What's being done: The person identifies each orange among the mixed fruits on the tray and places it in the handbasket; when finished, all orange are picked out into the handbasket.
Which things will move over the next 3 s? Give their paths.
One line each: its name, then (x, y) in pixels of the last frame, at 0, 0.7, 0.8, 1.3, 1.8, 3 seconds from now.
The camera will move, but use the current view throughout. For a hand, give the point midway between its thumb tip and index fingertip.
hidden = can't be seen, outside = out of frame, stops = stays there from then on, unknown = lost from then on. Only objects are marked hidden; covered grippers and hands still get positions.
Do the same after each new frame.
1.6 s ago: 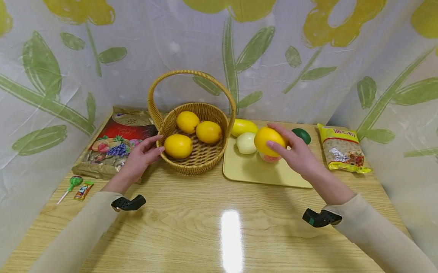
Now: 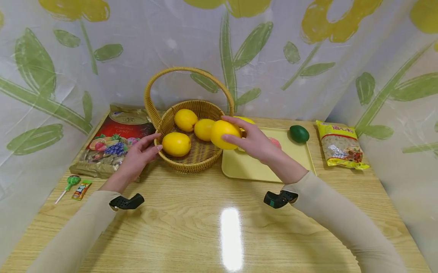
yellow-orange fruit: (226, 135) (202, 128) (201, 130) (203, 142) (202, 147) (204, 150)
right hand: (217, 127) (192, 120) (191, 123) (191, 137) (190, 144) (195, 145)

